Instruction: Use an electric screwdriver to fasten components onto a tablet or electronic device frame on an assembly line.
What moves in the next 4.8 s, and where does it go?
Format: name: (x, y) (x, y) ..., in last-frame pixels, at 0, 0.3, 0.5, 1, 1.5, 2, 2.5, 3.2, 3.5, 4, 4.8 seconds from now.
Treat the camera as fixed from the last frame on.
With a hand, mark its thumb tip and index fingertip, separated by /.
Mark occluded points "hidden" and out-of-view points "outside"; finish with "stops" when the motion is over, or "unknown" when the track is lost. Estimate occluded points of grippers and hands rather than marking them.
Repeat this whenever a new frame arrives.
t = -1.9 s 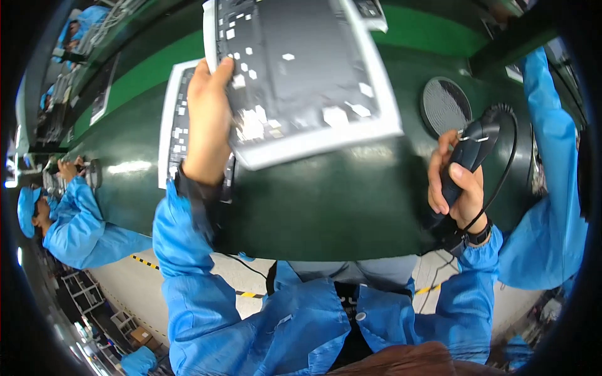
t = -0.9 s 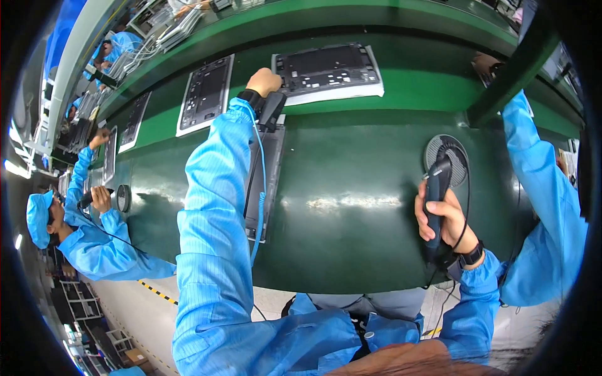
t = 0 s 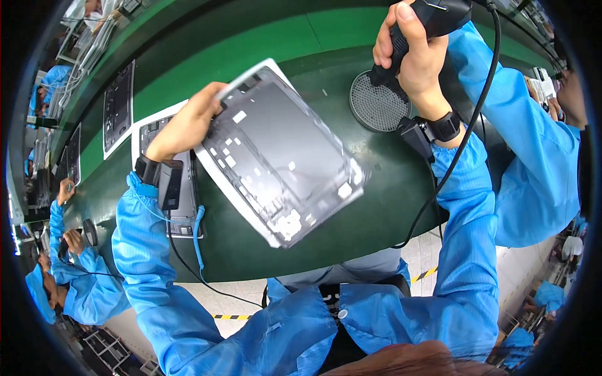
black electric screwdriver: (419, 28) (415, 31) (417, 31) (416, 37) (415, 39) (377, 134) (378, 147) (341, 175) (343, 185) (339, 182) (411, 29)
gray tablet frame on white sheet: (279, 155) (292, 149) (297, 146) (287, 128) stops
left hand: (220, 103)/(229, 92) (253, 87)/(263, 78) (258, 107)/(256, 80) (310, 203)/(320, 146) (310, 198)/(316, 147) (331, 175)/(323, 161) (331, 179)/(329, 168) (316, 192)/(325, 156) (316, 190)/(325, 155) (317, 191)/(326, 156) (309, 206)/(329, 181)
right hand: (401, 7)/(400, 19) (400, 9)/(397, 20) (405, 9)/(402, 20) (415, 8)/(402, 21) (430, 9)/(405, 18) (472, 126)/(390, 99) (485, 155)/(400, 112) (376, 218)/(349, 156) (366, 241)/(346, 171) (356, 228)/(339, 167) (422, 3)/(389, 10)

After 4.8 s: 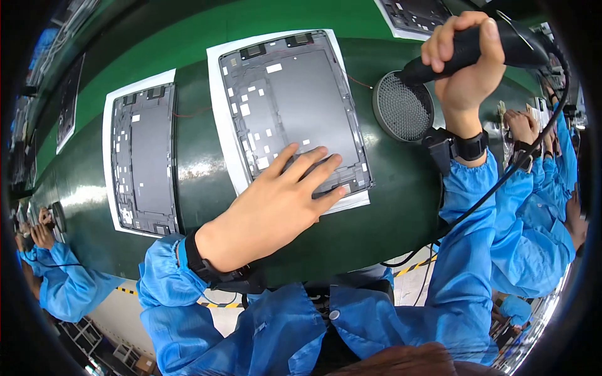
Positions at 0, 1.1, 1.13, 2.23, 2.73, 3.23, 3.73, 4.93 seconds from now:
black electric screwdriver: (475, 49) (486, 67) (487, 78) (424, 207) (424, 205) (468, 176) (383, 157) (387, 149)
gray tablet frame on white sheet: (293, 118) (293, 118) (293, 118) (293, 118) (293, 118) (293, 118) (283, 129) (151, 23)
gray tablet frame on white sheet: (414, 13) (414, 13) (414, 13) (414, 13) (414, 13) (414, 13) (414, 13) outside
left hand: (312, 216)/(339, 190) (313, 212)/(331, 193) (312, 212)/(330, 193) (319, 202)/(327, 168) (318, 202)/(327, 171) (315, 202)/(330, 164) (239, 118)/(235, 111) (282, 6)/(272, 9)
right hand: (495, 29)/(456, 20) (523, 55)/(485, 39) (533, 69)/(493, 49) (455, 290)/(436, 198) (447, 280)/(433, 193) (526, 164)/(476, 132) (366, 186)/(362, 154) (373, 167)/(370, 162)

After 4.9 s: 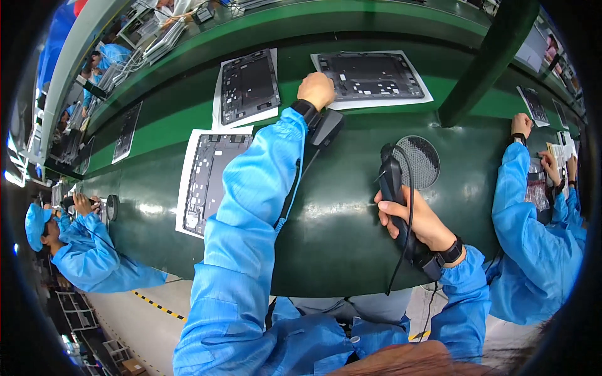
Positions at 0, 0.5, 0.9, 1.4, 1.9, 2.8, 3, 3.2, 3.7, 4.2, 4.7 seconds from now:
black electric screwdriver: (393, 193) (470, 125) (435, 105) (434, 103) (435, 113) (367, 215) (374, 214) (378, 215) (391, 217) (395, 220) (368, 218)
gray tablet frame on white sheet: (370, 77) (310, 136) (329, 205) (334, 187) (334, 176) stops
left hand: (329, 84)/(322, 86) (245, 132)/(248, 128) (297, 144)/(304, 142) (331, 221)/(338, 176) (337, 218)/(344, 170) (340, 223)/(339, 172) (349, 225)/(352, 196) (354, 225)/(354, 216) (356, 222)/(353, 217) (361, 224)/(357, 216) (338, 227)/(353, 196)
right hand: (381, 204)/(381, 203) (470, 116)/(450, 103) (418, 88)/(414, 101) (427, 81)/(420, 95) (449, 92)/(426, 96) (383, 249)/(367, 205) (407, 253)/(379, 201) (414, 252)/(385, 204) (431, 265)/(403, 213) (432, 271)/(406, 218) (389, 249)/(374, 209)

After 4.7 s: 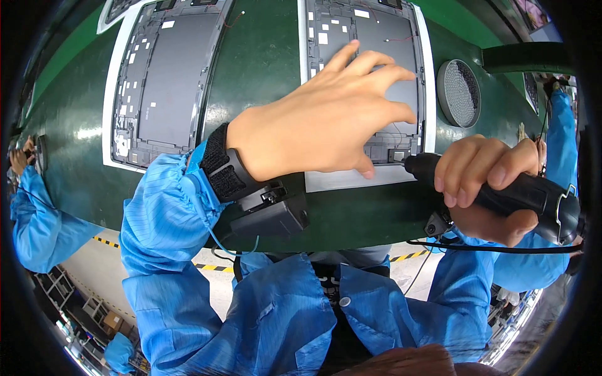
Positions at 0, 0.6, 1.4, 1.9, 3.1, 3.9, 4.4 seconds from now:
black electric screwdriver: (494, 188) (492, 190) (516, 160) (535, 79) (525, 191) (504, 189) (509, 189)
left hand: (374, 160)/(408, 120) (361, 154)/(390, 112) (359, 160)/(395, 114) (358, 167)/(389, 156) (364, 168)/(395, 143) stops
right hand: (528, 253)/(507, 179) (505, 256)/(488, 177) (534, 176)/(514, 137) (534, 57)/(523, 53) (542, 219)/(527, 178) (500, 226)/(500, 176) (488, 214)/(496, 169)

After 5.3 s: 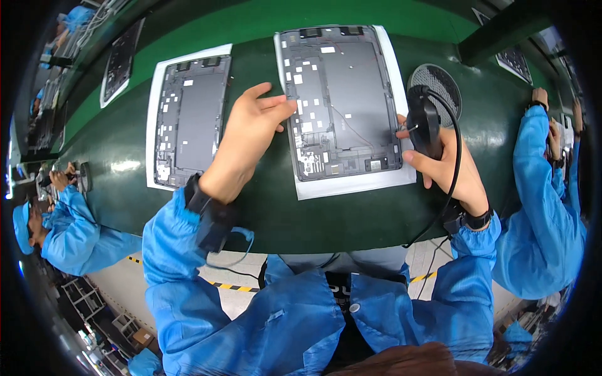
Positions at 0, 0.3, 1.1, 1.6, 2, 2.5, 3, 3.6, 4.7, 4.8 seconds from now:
black electric screwdriver: (424, 127) (429, 124) (432, 131) (441, 137) (442, 125) (445, 131) (465, 138) (512, 82) (486, 57) (487, 58)
gray tablet frame on white sheet: (340, 103) (338, 83) outside stops
gray tablet frame on white sheet: (191, 120) (191, 120) (191, 120) (191, 120) (191, 120) (220, 114) (289, 103) (325, 109) (336, 100) (336, 100)
left hand: (292, 104)/(271, 89) (305, 61)/(295, 54) (365, 205)/(389, 190) outside (201, 301)/(195, 298) (175, 116)/(168, 119) (239, 105)/(247, 99) (314, 174)/(318, 109) (335, 176)/(321, 99) (339, 175)/(324, 98)
right hand: (406, 155)/(406, 141) (413, 152)/(408, 141) (430, 134)/(415, 134) (442, 122)/(426, 121) (443, 115)/(430, 116) (443, 119)/(430, 119) (466, 104)/(459, 124) (495, 47)/(491, 50) (471, 30)/(465, 32) (474, 29)/(467, 32)

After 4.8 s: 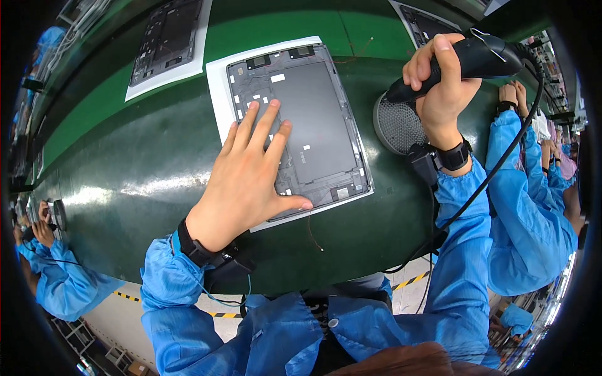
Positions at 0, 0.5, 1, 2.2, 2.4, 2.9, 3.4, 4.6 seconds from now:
black electric screwdriver: (453, 66) (450, 65) (447, 63) (402, 166) (397, 168) (397, 170) (408, 159) (448, 59)
left hand: (306, 204)/(285, 126) (307, 199)/(288, 124) (308, 198)/(289, 122) (315, 184)/(294, 117) (316, 183)/(295, 117) (317, 182)/(296, 116) (312, 186)/(293, 116) (297, 182)/(301, 126)
right hand: (439, 38)/(432, 41) (436, 37)/(431, 44) (437, 35)/(430, 44) (406, 158)/(397, 141) (403, 164)/(395, 145) (389, 179)/(392, 157) (387, 163)/(390, 142) (434, 36)/(431, 38)

